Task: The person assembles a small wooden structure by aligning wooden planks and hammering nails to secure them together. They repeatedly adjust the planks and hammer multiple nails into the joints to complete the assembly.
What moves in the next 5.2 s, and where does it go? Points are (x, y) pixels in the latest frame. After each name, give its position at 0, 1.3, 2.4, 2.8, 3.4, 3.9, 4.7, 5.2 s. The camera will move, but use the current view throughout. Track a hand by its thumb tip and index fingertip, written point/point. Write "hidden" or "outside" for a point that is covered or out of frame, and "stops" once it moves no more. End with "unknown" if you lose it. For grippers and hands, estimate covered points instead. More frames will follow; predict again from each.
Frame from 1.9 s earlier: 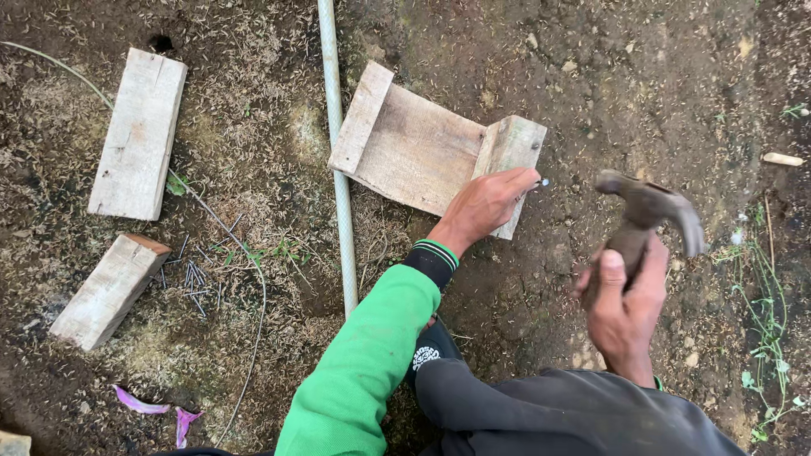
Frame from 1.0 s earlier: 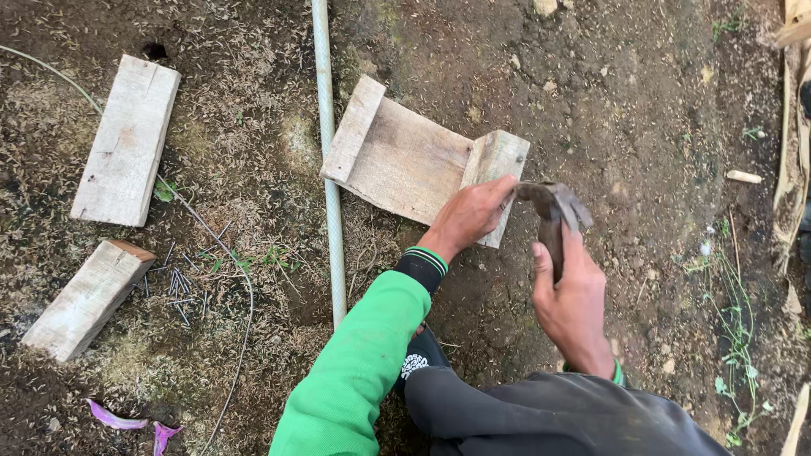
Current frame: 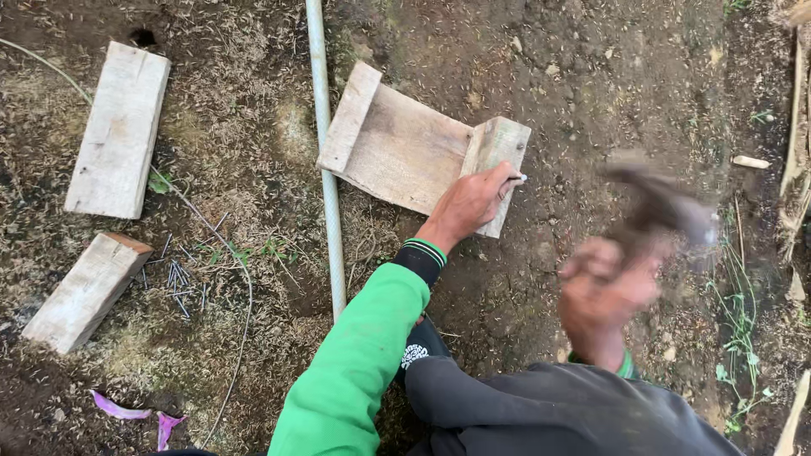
claw hammer with wooden handle: (653, 218) (582, 201) (565, 208) (601, 211) (560, 215) (582, 206) (700, 240) (561, 202)
left hand: (513, 185)/(511, 176) (511, 241)/(481, 155) (505, 192)/(514, 178) (504, 190)/(513, 180) (502, 190)/(511, 181) (499, 189)/(510, 170) stops
right hand: (600, 233)/(628, 195) (565, 224)/(574, 203) (550, 232)/(576, 207) (580, 240)/(602, 210) (562, 235)/(578, 215) (576, 225)/(603, 194) (598, 232)/(619, 213) (558, 232)/(573, 220)

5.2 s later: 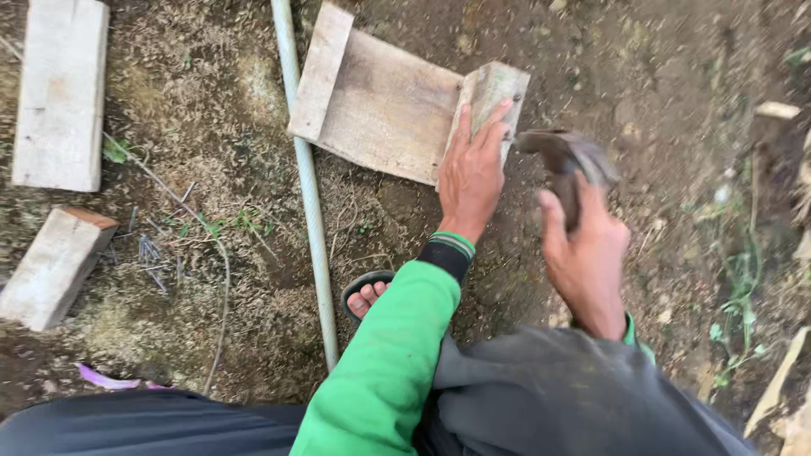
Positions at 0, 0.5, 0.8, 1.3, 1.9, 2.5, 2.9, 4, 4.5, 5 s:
claw hammer with wooden handle: (566, 167) (583, 186) (577, 164) (690, 199) (595, 210) (554, 225) (545, 238) (558, 246) (521, 233) (567, 241)
greenish wooden block with nails: (490, 118) (490, 118) (490, 118) (490, 118) (538, 97) (527, 71) (414, 125) (506, 204) (478, 236) (460, 238)
left hand: (496, 144)/(508, 131) (496, 148)/(507, 128) (500, 146)/(509, 129) (496, 144)/(505, 127) (541, 168)/(492, 96) (443, 150)/(474, 108) (415, 186)/(402, 110) (483, 240)/(455, 191) (471, 249)/(452, 205) (470, 251)/(453, 206)
right hand: (560, 201)/(579, 187) (562, 198)/(576, 186) (556, 193)/(567, 189) (595, 197)/(610, 183) (579, 223)/(572, 229) (526, 242)/(536, 241) (517, 247)/(525, 249) (534, 265)/(553, 241) (514, 262)/(534, 226) (550, 255)/(574, 239)

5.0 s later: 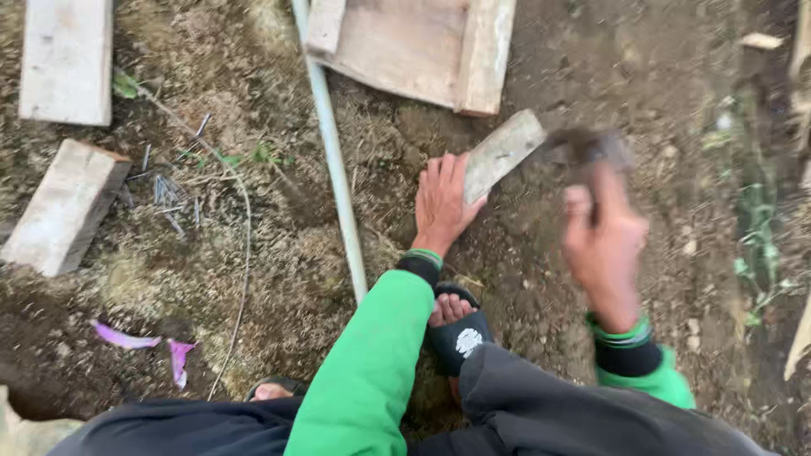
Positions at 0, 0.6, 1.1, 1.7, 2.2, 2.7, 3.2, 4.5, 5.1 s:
claw hammer with wooden handle: (590, 160) (755, 220) (551, 158) (740, 203) (551, 150) (705, 183) (593, 147) (563, 209) (556, 220)
greenish wooden block with nails: (495, 158) (493, 149) (503, 145) (502, 146) (497, 145) (499, 149) (488, 147) (525, 75) (509, 8)
left hand: (481, 194)/(464, 148) (483, 194)/(465, 148) (484, 190)/(466, 143) (483, 194)/(466, 146) (483, 194)/(468, 147) (479, 192)/(461, 145) (477, 189)/(459, 142) (494, 108)/(484, 109) (517, 70)/(469, 23)
right hand: (575, 175)/(597, 157) (590, 177)/(602, 168) (546, 190)/(558, 190) (579, 179)/(583, 176) (576, 191)/(573, 177) (561, 166)/(567, 174) (576, 174)/(575, 189) (551, 216)/(545, 233) (545, 226)/(557, 215)

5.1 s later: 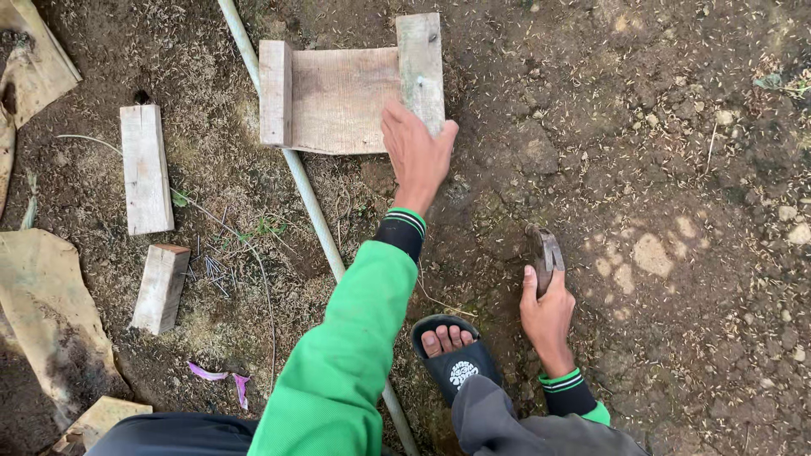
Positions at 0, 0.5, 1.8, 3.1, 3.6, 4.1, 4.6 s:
claw hammer with wooden handle: (546, 260) (540, 233) (422, 50) (454, 90) (500, 169) (453, 81) (405, 77)
greenish wooden block with nails: (421, 76) (413, 85) (383, 83) (371, 84) (358, 77) (359, 72) (387, 73)
left hand: (452, 123)/(391, 98) (446, 131)/(387, 91) (428, 126)/(366, 95) (420, 128)/(354, 92) (378, 171)/(344, 98) (424, 115)/(352, 75) (434, 120)/(368, 72)
right hand: (529, 268)/(551, 253) (519, 247)/(519, 258) (412, 97)/(429, 55) (450, 126)/(464, 106) (494, 185)/(499, 188) (440, 135)/(462, 92) (419, 122)/(422, 73)

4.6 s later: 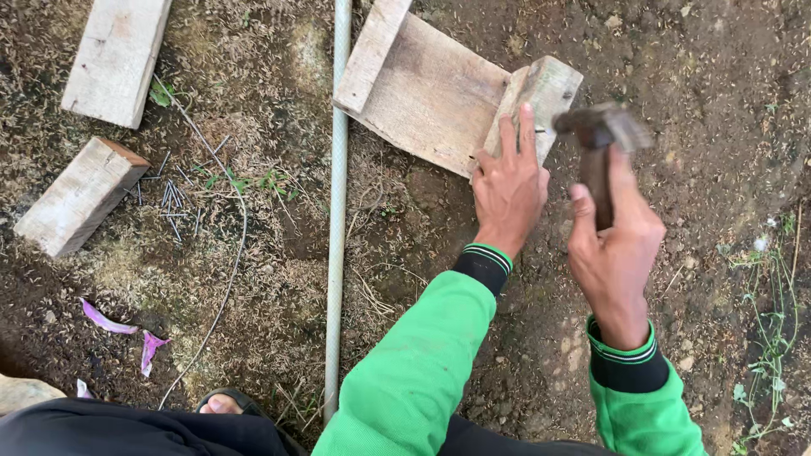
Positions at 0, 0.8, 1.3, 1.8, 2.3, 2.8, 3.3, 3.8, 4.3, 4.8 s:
claw hammer with wooden handle: (597, 147) (588, 158) (699, 153) (561, 159) (650, 148) (627, 196) (606, 224) (532, 191) (558, 180) (743, 221)
greenish wooden block with nails: (537, 114) (534, 124) (535, 112) (532, 107) (537, 90) (513, 123) (518, 171) (502, 170) (500, 166) (507, 165)
wide wooden plank with end blocks: (433, 92) (433, 92) (433, 92) (433, 92) (433, 92) (429, 66) (517, 82) (497, 76) stops
left hand: (542, 173)/(520, 102) (542, 170)/(515, 105) (535, 167)/(510, 104) (527, 151)/(507, 94) (540, 154)/(511, 85) (480, 171)/(483, 116) (475, 186)/(518, 141) (475, 165)/(484, 142) (469, 170)/(478, 147) (470, 171)/(479, 144)
right hand: (583, 193)/(624, 156) (584, 196)/(619, 153) (617, 193)/(664, 161) (559, 185)/(593, 141) (612, 188)/(633, 183) (588, 228)/(597, 227) (565, 251)/(580, 248) (516, 219)/(543, 210) (524, 214)/(551, 213) (544, 204)/(572, 213)

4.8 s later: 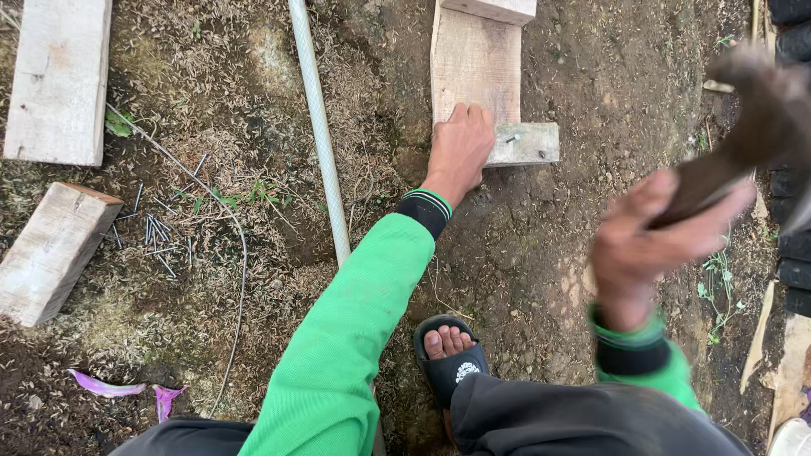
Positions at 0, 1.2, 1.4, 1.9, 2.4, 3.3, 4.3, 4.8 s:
claw hammer with wooden handle: (741, 142) (569, 134) hidden hidden hidden (584, 129) (671, 184) (733, 222)
greenish wooden block with nails: (503, 143) (515, 125) (512, 130) (512, 127) (513, 125) (511, 129) (519, 142) (514, 132)
left hand: (464, 157)/(471, 129) (469, 141)/(479, 116) (478, 146)/(487, 120) (486, 134)/(490, 119) (477, 134)/(482, 113) (488, 149)/(488, 100) (508, 120)/(488, 119) (496, 112)/(484, 117)
right hand: (573, 164)/(594, 168) (553, 170)/(572, 177) (693, 186)/(708, 179) (667, 173)/(678, 176) (668, 156)/(684, 159) (575, 161)/(588, 168) (735, 168)/(708, 177) (635, 163)/(640, 186)

